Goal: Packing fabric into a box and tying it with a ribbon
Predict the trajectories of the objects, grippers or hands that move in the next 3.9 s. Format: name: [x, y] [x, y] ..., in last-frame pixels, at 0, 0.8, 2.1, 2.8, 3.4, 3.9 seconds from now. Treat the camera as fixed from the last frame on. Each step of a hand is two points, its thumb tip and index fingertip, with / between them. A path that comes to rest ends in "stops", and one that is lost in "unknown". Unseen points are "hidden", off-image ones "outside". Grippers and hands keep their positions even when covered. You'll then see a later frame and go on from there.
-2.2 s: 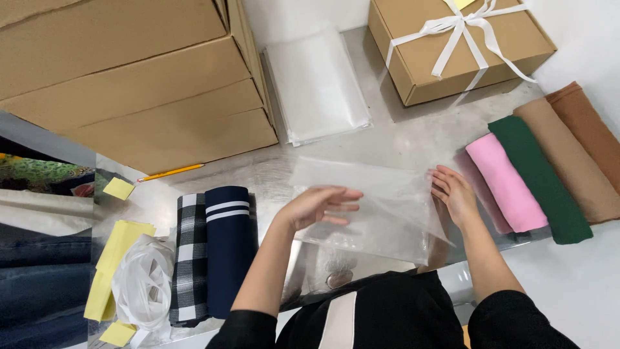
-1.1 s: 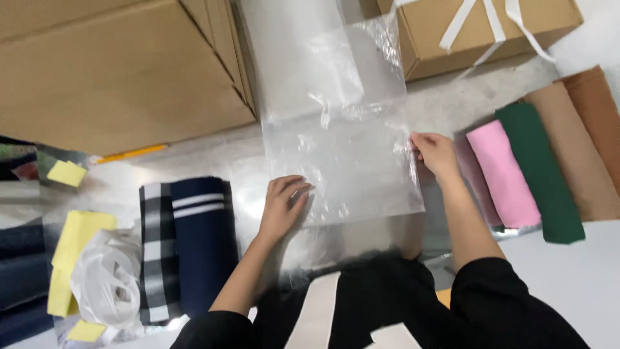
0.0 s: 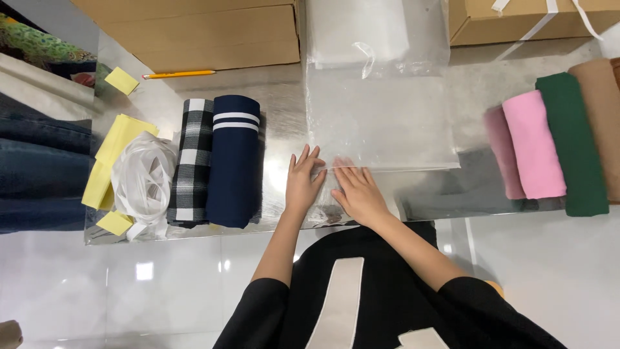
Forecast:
clear plastic bag: [380, 92] [385, 102] [380, 111] [386, 109] stops
rust-brown fabric roll: [616, 82] [616, 82] [616, 82] [616, 82] [616, 82] outside
left hand: [326, 173]/[325, 166] [375, 143]/[383, 117] [367, 181]/[368, 152] [371, 185]/[365, 160] [394, 190]/[394, 161] [404, 181]/[402, 155]
right hand: [332, 191]/[335, 169] [372, 145]/[381, 107] [388, 184]/[399, 159] [440, 196]/[445, 175] [561, 169]/[564, 154] outside

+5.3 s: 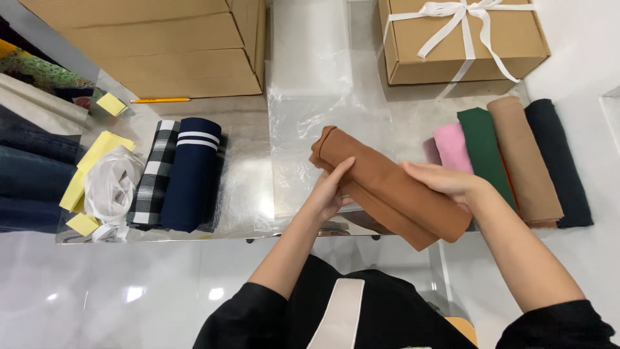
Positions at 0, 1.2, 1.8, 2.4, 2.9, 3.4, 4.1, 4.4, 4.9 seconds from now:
clear plastic bag: [329, 121] [327, 137] [322, 145] [321, 134] [324, 132] [316, 135] [323, 136] [328, 160] [332, 190]
rust-brown fabric roll: [389, 189] [397, 168] [391, 203] [367, 212] [358, 163] [339, 140] [336, 152] [336, 152] [344, 190]
left hand: [353, 154]/[349, 160] [333, 225]/[327, 187] [315, 189]/[315, 186] [320, 184]/[320, 186] [296, 201]/[305, 182] [298, 205]/[312, 191] [296, 193]/[299, 202] [285, 210]/[295, 217] [291, 255]/[296, 256]
right hand: [400, 163]/[389, 176] [420, 148]/[404, 158] [380, 216]/[379, 190] [351, 196]/[347, 198] [356, 154]/[353, 163] [331, 131]/[344, 147] [357, 179]/[383, 157] [358, 198]/[383, 171] [347, 237]/[361, 206]

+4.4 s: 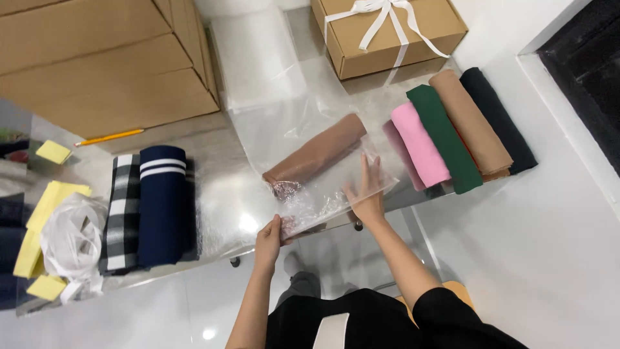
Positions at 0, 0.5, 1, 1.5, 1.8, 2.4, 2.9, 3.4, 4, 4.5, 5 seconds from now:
clear plastic bag: [310, 155] [320, 182] [317, 176] [311, 170] [312, 167] [294, 191] [296, 195] [296, 192] [289, 191] [291, 193] [292, 196]
rust-brown fabric roll: [316, 155] [328, 184] [330, 182] [320, 171] [305, 156] [284, 171] [288, 175] [275, 161] [259, 151] [259, 141] [257, 136]
left hand: [278, 215]/[288, 220] [295, 257]/[299, 258] [300, 230]/[296, 238] [291, 217]/[285, 228] [289, 228]/[286, 239] [265, 267]/[264, 277] [283, 245]/[260, 243] [284, 244]/[261, 240] [275, 250]/[253, 250] [285, 254]/[264, 254] [260, 258]/[255, 257]
right hand: [347, 185]/[364, 153] [344, 225]/[351, 192] [325, 219]/[321, 191] [308, 206]/[308, 178] [291, 185]/[295, 162] [302, 194]/[291, 171] [292, 212]/[280, 187] [268, 194]/[263, 168] [288, 166]/[286, 161] [296, 153]/[290, 137] [329, 211]/[327, 183]

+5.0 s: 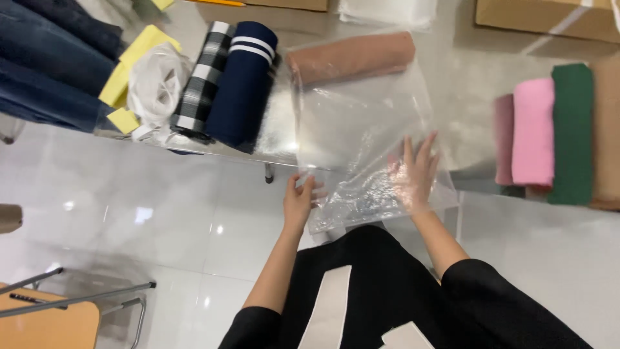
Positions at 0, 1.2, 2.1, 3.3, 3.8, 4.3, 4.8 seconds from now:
clear plastic bag: [366, 131] [354, 118] [359, 102] [360, 107] [356, 121] [359, 118] [363, 120]
left hand: [312, 177]/[305, 175] [308, 118]/[304, 100] [326, 103]/[319, 78] [312, 162]/[293, 145] [300, 183]/[298, 188] [298, 204]/[298, 206] [315, 213]/[312, 214]
right hand: [396, 163]/[409, 133] [368, 81]/[374, 57] [357, 92]/[359, 70] [354, 159]/[356, 137] [415, 175]/[430, 164] [425, 198]/[422, 201] [328, 210]/[325, 213]

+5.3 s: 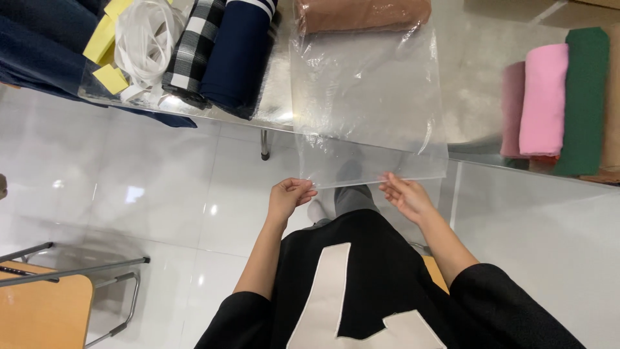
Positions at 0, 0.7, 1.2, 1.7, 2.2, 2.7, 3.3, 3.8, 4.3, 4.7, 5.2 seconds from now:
clear plastic bag: [368, 89] [365, 72] [365, 76] [371, 58] outside [374, 65] [375, 85] [375, 87] [374, 88] [374, 98] [439, 111]
rust-brown fabric roll: [363, 14] [363, 14] [363, 14] [363, 14] outside [372, 39] [376, 59] [376, 59] [376, 59] [376, 59] [479, 70]
left hand: [311, 183]/[309, 184] [296, 124]/[290, 117] [298, 99]/[293, 98] [286, 39]/[290, 47] outside [301, 118]/[296, 120] [355, 99]/[358, 74] [356, 126]/[349, 100] [322, 127]/[298, 101] [310, 114]/[294, 105] [368, 102]/[362, 82]
right hand: [388, 173]/[383, 175] [461, 109]/[458, 112] [433, 88]/[434, 89] [469, 21]/[463, 37] outside [447, 109]/[448, 111] [393, 84]/[387, 81] [366, 118]/[361, 100] [442, 114]/[451, 100] [434, 107]/[438, 111] [492, 148]/[494, 155]

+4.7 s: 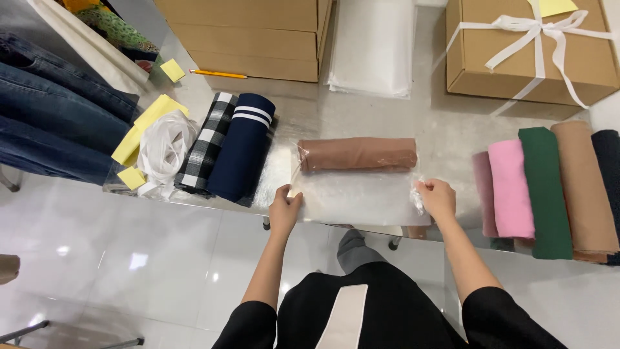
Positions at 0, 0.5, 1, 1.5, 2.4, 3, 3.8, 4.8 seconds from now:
clear plastic bag: [358, 180] [416, 192] stops
rust-brown fabric roll: [357, 154] [434, 168] [424, 174] [424, 174] [424, 174] [424, 174] [424, 174] hidden
plain cardboard box: hidden hidden outside outside outside outside [414, 97] [434, 55]
left hand: [302, 195]/[289, 187] [353, 184]/[347, 166] [323, 188]/[312, 168] [269, 37]/[260, 15] outside outside [425, 158]/[455, 123] outside
right hand: [415, 184]/[419, 187] [472, 222]/[476, 229] [423, 154]/[451, 128] outside outside outside [550, 101]/[509, 94] [588, 85]/[548, 86]

